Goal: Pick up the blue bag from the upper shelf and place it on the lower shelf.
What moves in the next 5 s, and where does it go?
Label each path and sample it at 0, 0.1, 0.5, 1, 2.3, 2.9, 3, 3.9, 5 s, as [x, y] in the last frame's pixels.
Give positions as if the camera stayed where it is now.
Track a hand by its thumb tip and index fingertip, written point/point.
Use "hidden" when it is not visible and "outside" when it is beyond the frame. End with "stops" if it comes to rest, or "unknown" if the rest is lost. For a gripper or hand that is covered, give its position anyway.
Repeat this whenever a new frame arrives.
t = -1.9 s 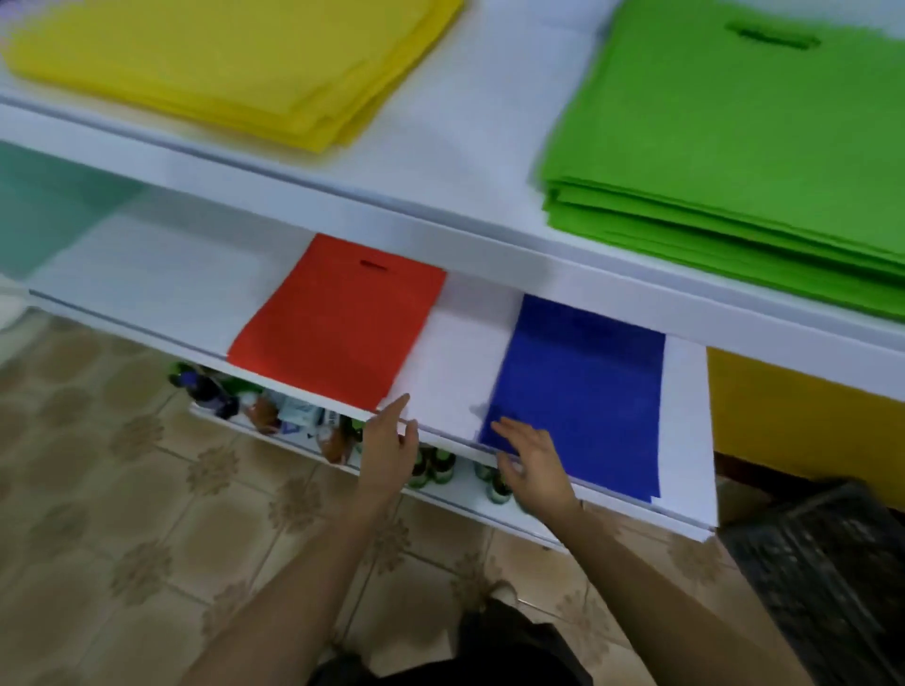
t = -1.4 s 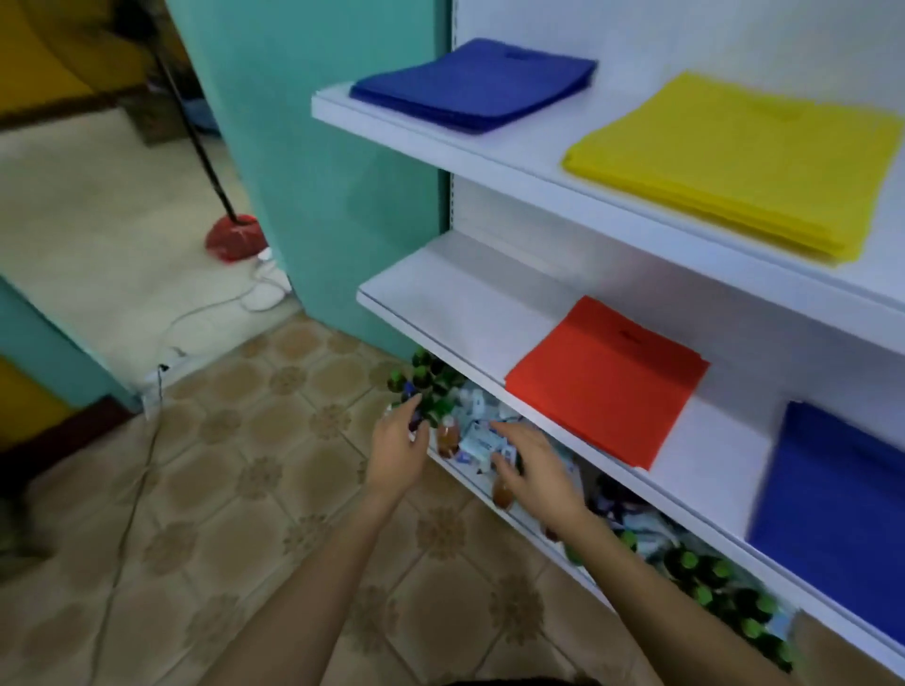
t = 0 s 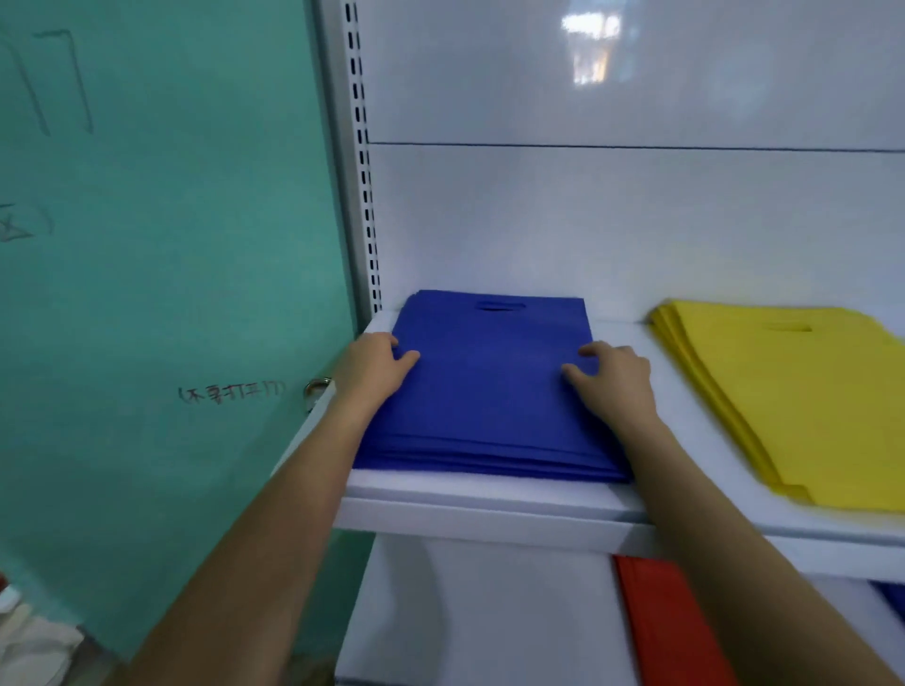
blue non-woven bag: [492, 371] [492, 371] [498, 359] [504, 348] outside outside outside outside outside
left hand: [413, 349]/[393, 343] [416, 347]/[395, 352] [420, 351]/[401, 341] [416, 338]/[422, 328] outside outside outside outside outside
right hand: [566, 361]/[582, 348] [564, 366]/[588, 356] [583, 361]/[598, 331] [606, 353]/[585, 332] outside outside outside outside outside

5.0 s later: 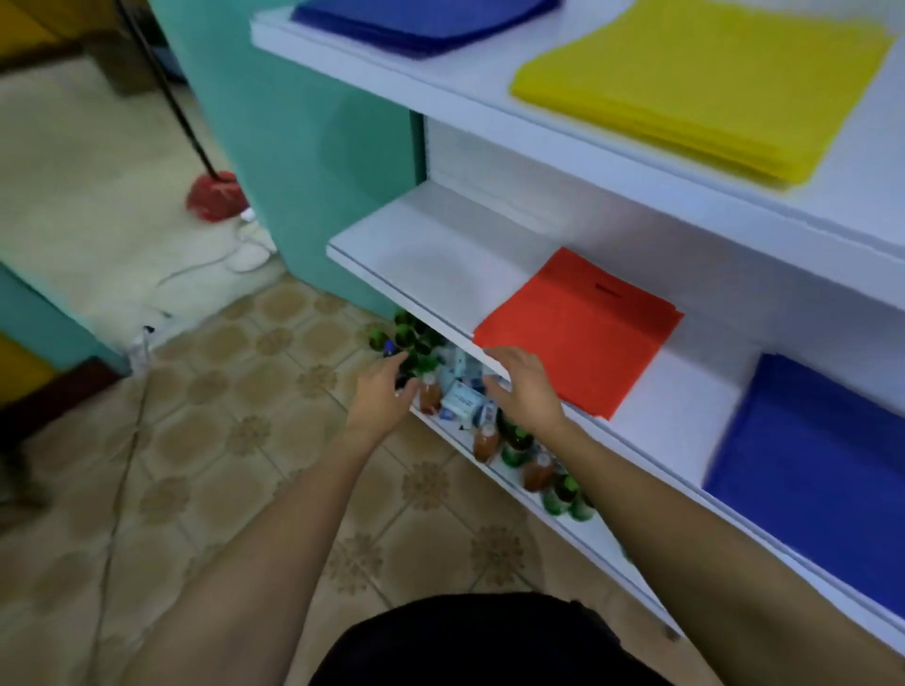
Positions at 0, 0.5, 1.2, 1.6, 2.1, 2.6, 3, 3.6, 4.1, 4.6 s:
blue non-woven bag: [424, 14] [424, 14] [424, 14] [424, 14] [436, 18] [444, 21] outside [527, 151] [574, 498] [657, 559]
left hand: [415, 376]/[403, 351] [247, 137]/[236, 111] outside outside outside outside outside [417, 34]/[441, 0] [505, 371]/[542, 362] [595, 453]/[635, 447]
right hand: [488, 380]/[487, 354] [275, 116]/[275, 79] outside [470, 3]/outside [472, 7]/outside [471, 5]/outside outside [481, 217]/[518, 173] [543, 633]/[596, 611] outside/[744, 651]

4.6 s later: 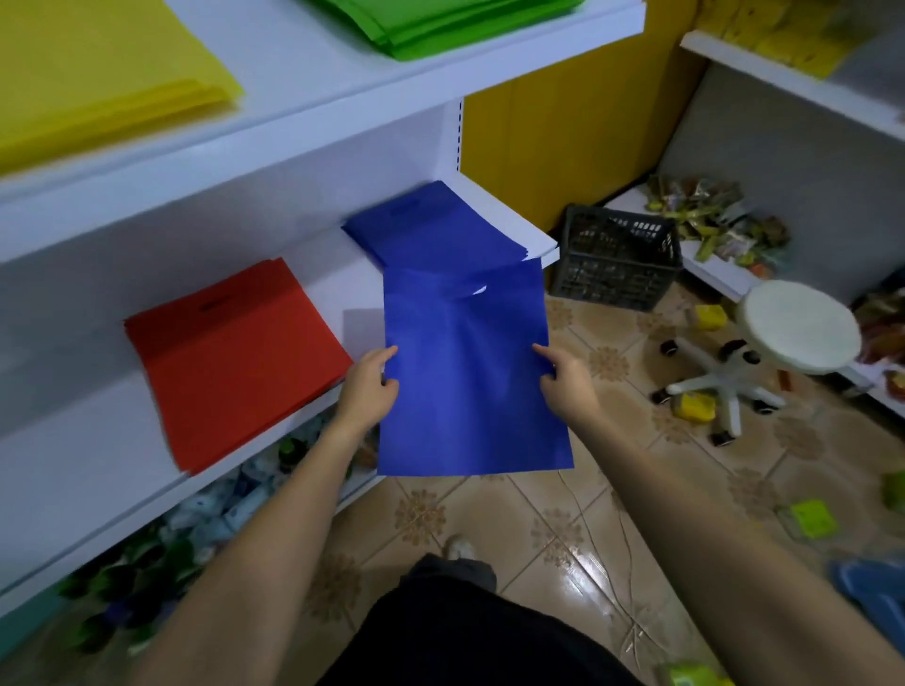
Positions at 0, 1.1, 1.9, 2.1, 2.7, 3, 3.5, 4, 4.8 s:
blue non-woven bag: [470, 371] [437, 252] [430, 238] stops
left hand: [387, 378]/[392, 344] [401, 280]/[379, 263] [378, 402]/[354, 397] [321, 508]/[288, 499] outside unknown
right hand: [553, 373]/[536, 342] [497, 226]/[477, 215] [408, 327]/[387, 320] [337, 418]/[304, 410] outside unknown

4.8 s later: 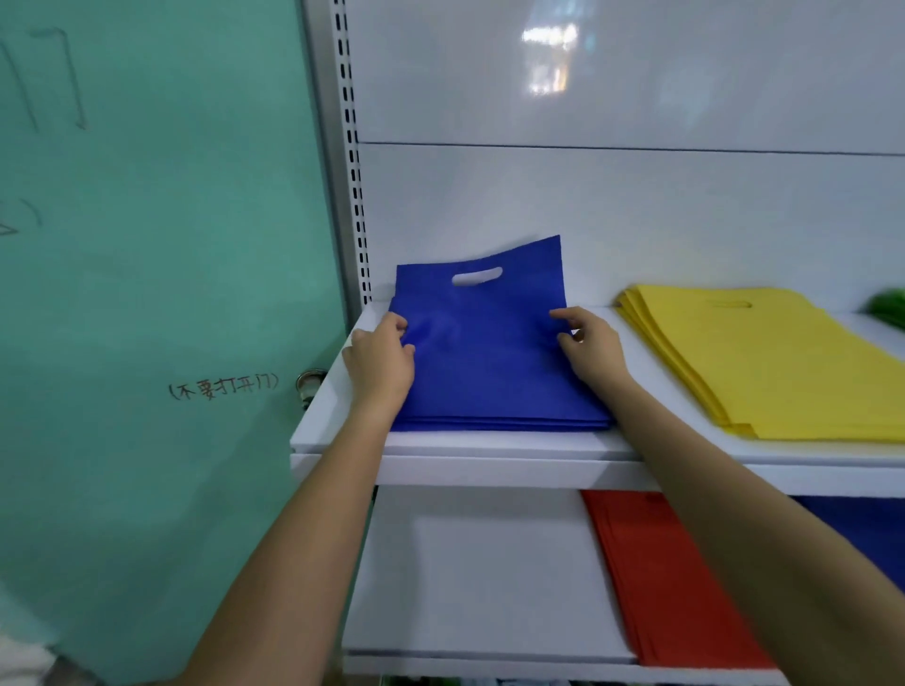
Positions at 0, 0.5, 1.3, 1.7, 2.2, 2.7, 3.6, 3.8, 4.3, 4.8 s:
blue non-woven bag: [484, 339] [565, 376] outside outside outside [898, 565] stops
left hand: [403, 340]/[399, 321] [466, 336]/[465, 300] outside outside outside [890, 578]/[864, 552] outside/[812, 668] outside outside/[537, 650] [386, 396]/[362, 369]
right hand: [565, 334]/[552, 312] [688, 362]/[675, 330] outside outside outside outside outside/[871, 611] outside/[802, 648] [706, 589]/[659, 532] [514, 295]/[501, 260]

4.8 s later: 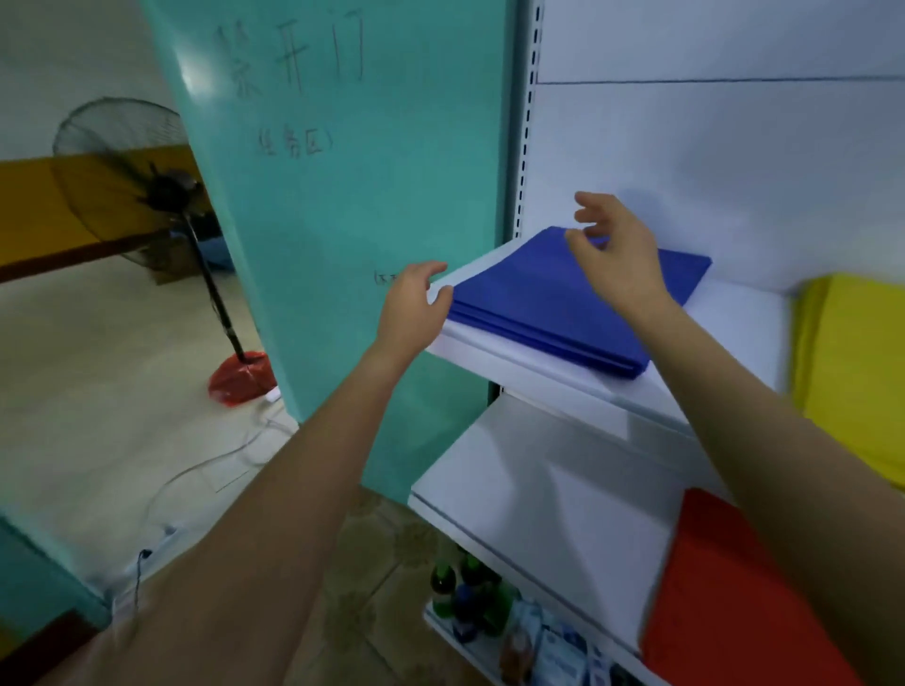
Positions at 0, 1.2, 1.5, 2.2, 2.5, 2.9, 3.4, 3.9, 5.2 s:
blue non-woven bag: [573, 294] [591, 299] [598, 281] [874, 502] outside outside outside outside outside
left hand: [446, 286]/[441, 264] [503, 253]/[516, 232] [503, 238]/[521, 223] [691, 387]/[745, 349] outside outside outside outside outside
right hand: [571, 226]/[576, 193] [676, 279]/[701, 265] [691, 273]/[680, 262] outside unknown

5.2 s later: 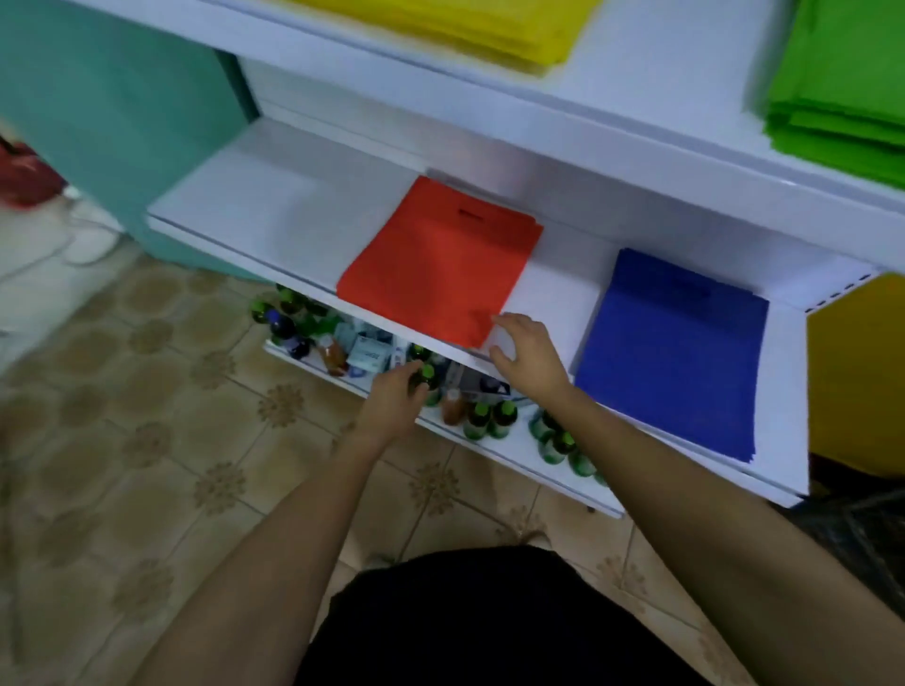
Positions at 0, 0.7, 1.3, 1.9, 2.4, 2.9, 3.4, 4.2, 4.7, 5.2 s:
blue non-woven bag: outside outside outside outside outside outside outside [468, 462] [576, 444] [656, 375]
left hand: [425, 383]/[417, 361] outside outside outside outside outside outside [396, 369]/[444, 350] [500, 383]/[530, 363] [567, 346]/[581, 327]
right hand: [490, 349]/[493, 323] outside outside outside outside outside outside [513, 578]/[562, 557] [646, 539]/[673, 505] [745, 425]/[742, 403]

